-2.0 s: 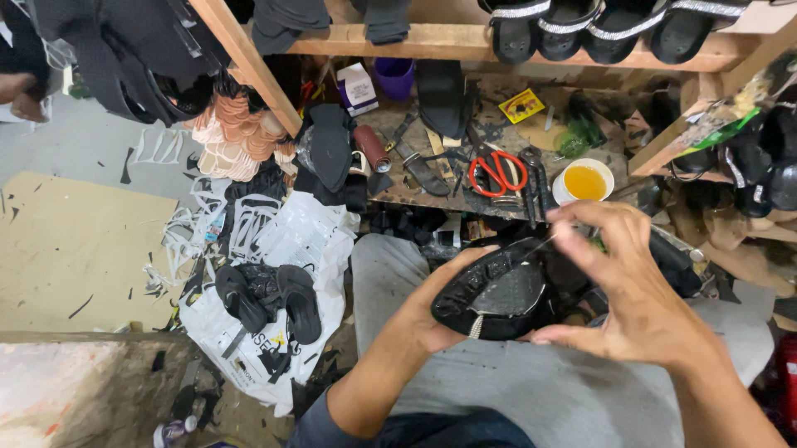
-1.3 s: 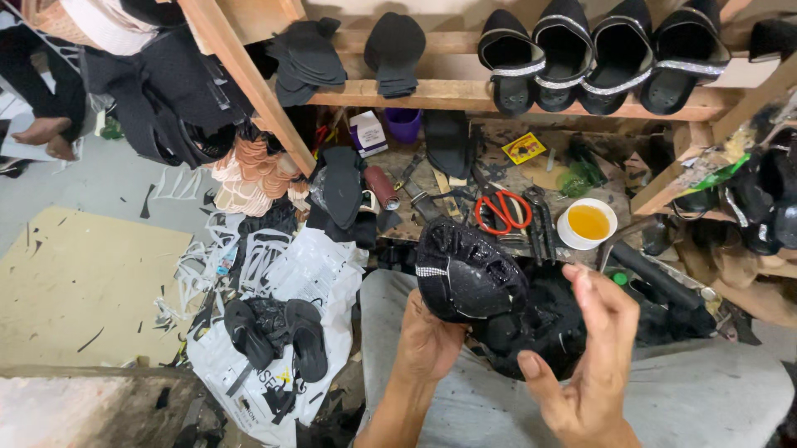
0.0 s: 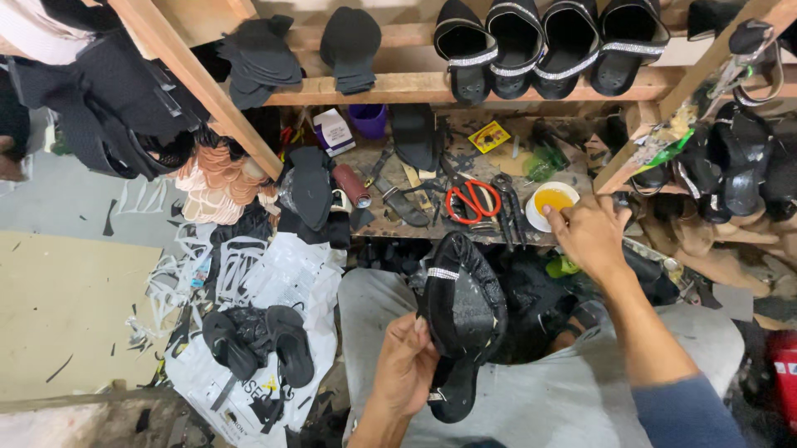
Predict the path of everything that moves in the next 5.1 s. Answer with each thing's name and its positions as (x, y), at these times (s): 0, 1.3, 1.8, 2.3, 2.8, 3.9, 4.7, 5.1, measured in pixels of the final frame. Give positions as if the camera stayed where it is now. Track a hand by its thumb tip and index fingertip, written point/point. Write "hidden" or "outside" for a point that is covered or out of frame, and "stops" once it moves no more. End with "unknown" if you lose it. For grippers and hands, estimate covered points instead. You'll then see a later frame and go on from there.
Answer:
black pointed shoe with rhinestone strap: (461, 321) (473, 324) (470, 325) (472, 326) (456, 323) (465, 339) (460, 346) (459, 345)
left hand: (420, 324)/(438, 329) (446, 330)/(462, 340) (446, 332)/(461, 340) (448, 332)/(464, 341) (417, 324)/(432, 333) (438, 324)/(456, 329) (431, 323)/(454, 316) (420, 316)/(432, 335)
right hand: (543, 212)/(559, 221) (497, 304)/(487, 257) (489, 312)/(481, 264) (497, 312)/(483, 269) (547, 197)/(541, 184) (498, 317)/(475, 257) (477, 341)/(467, 283) (534, 290)/(510, 258)

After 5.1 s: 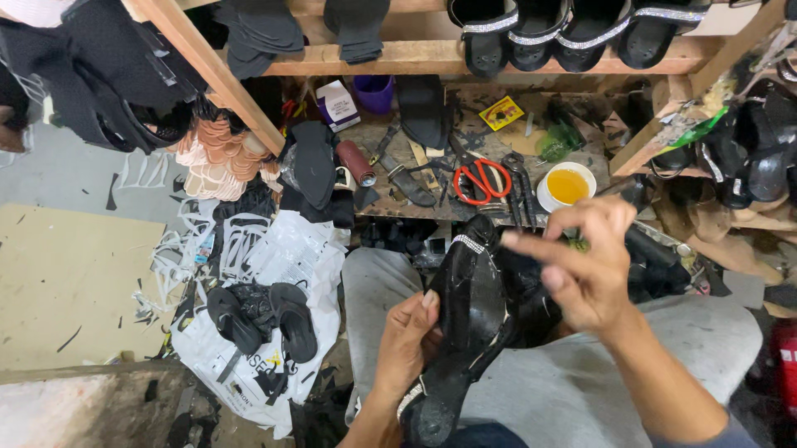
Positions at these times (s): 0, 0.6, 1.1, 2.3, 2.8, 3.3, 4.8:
black pointed shoe with rhinestone strap: (466, 330) (449, 314) (473, 324) (477, 326) (471, 324) (473, 316) (506, 302)
left hand: (426, 300)/(438, 319) (423, 287)/(434, 302) (449, 290)/(467, 290) (450, 283)/(470, 286) (441, 276)/(458, 281) (446, 275)/(460, 287) (440, 342)/(459, 325)
right hand: (549, 277)/(524, 242) (558, 200)/(564, 203) (508, 324)/(486, 252) (508, 338)/(487, 282) (500, 344)/(483, 294) (537, 302)/(528, 249) (541, 261)/(572, 161)

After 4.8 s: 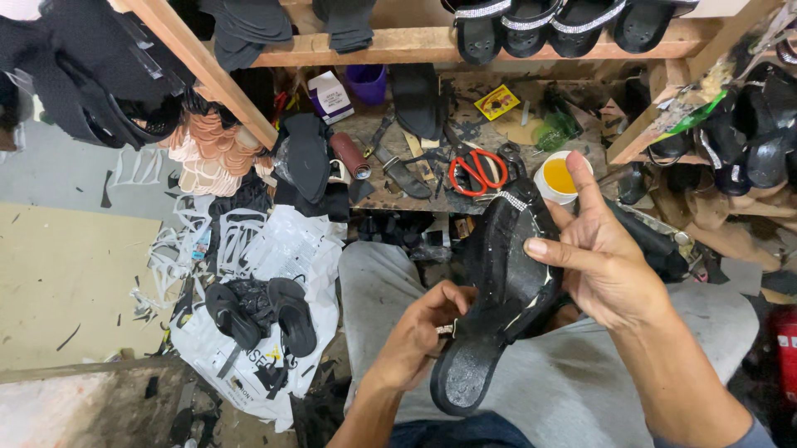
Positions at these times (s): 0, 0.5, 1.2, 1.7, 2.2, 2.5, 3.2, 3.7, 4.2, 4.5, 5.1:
black pointed shoe with rhinestone strap: (501, 292) (497, 278) (444, 258) (465, 250) (458, 250) (455, 249) (457, 249) (455, 248) (458, 250) (450, 253) (456, 249)
left hand: (434, 334)/(454, 317) (450, 307)/(464, 303) (409, 282)/(421, 285) (425, 273)/(437, 274) (418, 273)/(432, 273) (417, 272)/(429, 275) (419, 269)/(431, 274) (418, 270)/(430, 275) (422, 267)/(434, 271) (412, 268)/(427, 269) (421, 265)/(430, 268)
right hand: (536, 250)/(567, 148) (524, 240)/(589, 128) (552, 185)/(563, 179) (511, 295)/(476, 247) (477, 291)/(470, 239) (469, 291)/(462, 248) (466, 299)/(463, 262) (470, 298)/(460, 264) (472, 290)/(464, 256) (574, 165)/(580, 146) (560, 200)/(552, 205)

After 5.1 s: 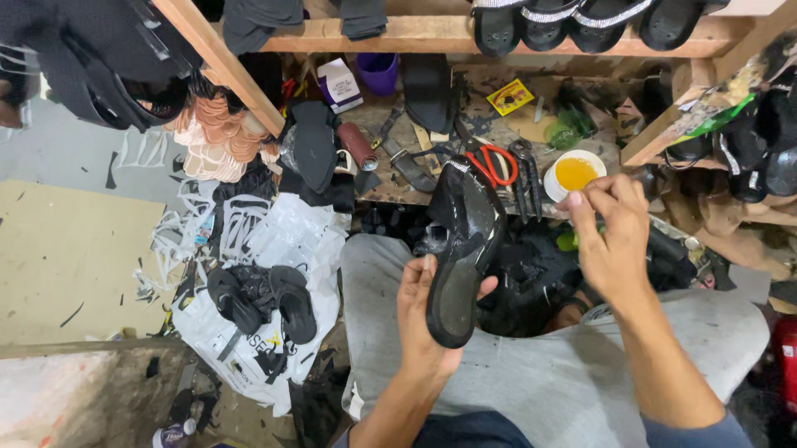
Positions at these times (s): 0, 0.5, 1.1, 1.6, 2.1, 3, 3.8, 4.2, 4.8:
black pointed shoe with rhinestone strap: (463, 246) (475, 244) (472, 242) (465, 237) (475, 238) (479, 239) (459, 247) (440, 266) (494, 240)
left hand: (427, 261)/(436, 265) (438, 261)/(447, 266) (434, 266)/(446, 272) (426, 262)/(438, 264) (432, 256)/(444, 262) (435, 259)/(445, 264) (417, 262)/(432, 264) (405, 271)/(418, 273) (452, 239)/(455, 238)
right hand: (573, 201)/(564, 205) (484, 326)/(476, 264) (478, 326)/(469, 269) (473, 329)/(463, 275) (478, 365)/(455, 306) (484, 339)/(463, 301) (570, 202)/(545, 189) (558, 189)/(570, 178) (452, 349)/(441, 284)

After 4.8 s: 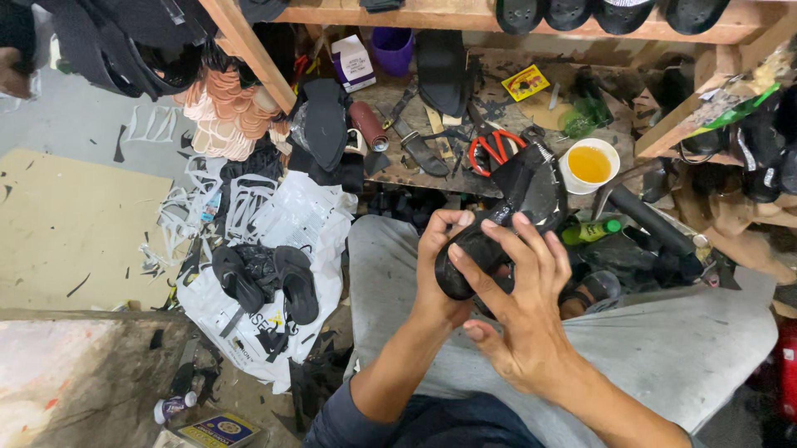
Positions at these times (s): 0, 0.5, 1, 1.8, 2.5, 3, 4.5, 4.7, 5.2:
black pointed shoe with rhinestone strap: (504, 221) (504, 234) (506, 263) (509, 300) (499, 314) (505, 324) (484, 309) (477, 302) (497, 313)
left hand: (462, 219)/(465, 218) (469, 220)/(471, 219) (472, 229)/(488, 236) (494, 261)/(509, 262) (500, 258)/(503, 269) (499, 269)/(507, 281) (483, 253)/(487, 263) (484, 254)/(490, 264) (481, 261)/(489, 270)
right hand: (460, 322)/(452, 259) (467, 325)/(451, 266) (473, 326)/(453, 271) (485, 332)/(454, 270) (501, 325)/(464, 267) (501, 317)/(464, 254) (504, 353)/(465, 296) (508, 359)/(466, 307) (495, 346)/(450, 280)

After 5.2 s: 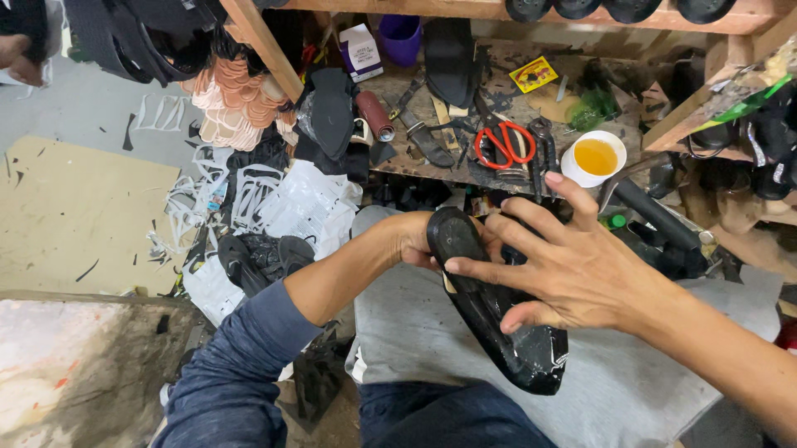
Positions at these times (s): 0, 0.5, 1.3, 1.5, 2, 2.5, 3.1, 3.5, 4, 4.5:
black pointed shoe with rhinestone strap: (498, 302) (490, 254) (466, 206) (443, 223) (455, 218) (471, 231) (449, 196) (469, 214) outside outside
left hand: (484, 250)/(492, 259) (474, 218)/(479, 223) (436, 207)/(433, 208) (415, 227)/(415, 226) (424, 222)/(428, 193) (441, 228)/(446, 206) (418, 195)/(419, 173) (455, 225)/(461, 192) outside outside
right hand: (495, 330)/(452, 265) (577, 301)/(521, 254) (530, 260)/(483, 233) (624, 174)/(621, 137) (604, 189)/(586, 177) (552, 218)/(503, 178) (479, 259)/(445, 237) (787, 181)/outside outside outside

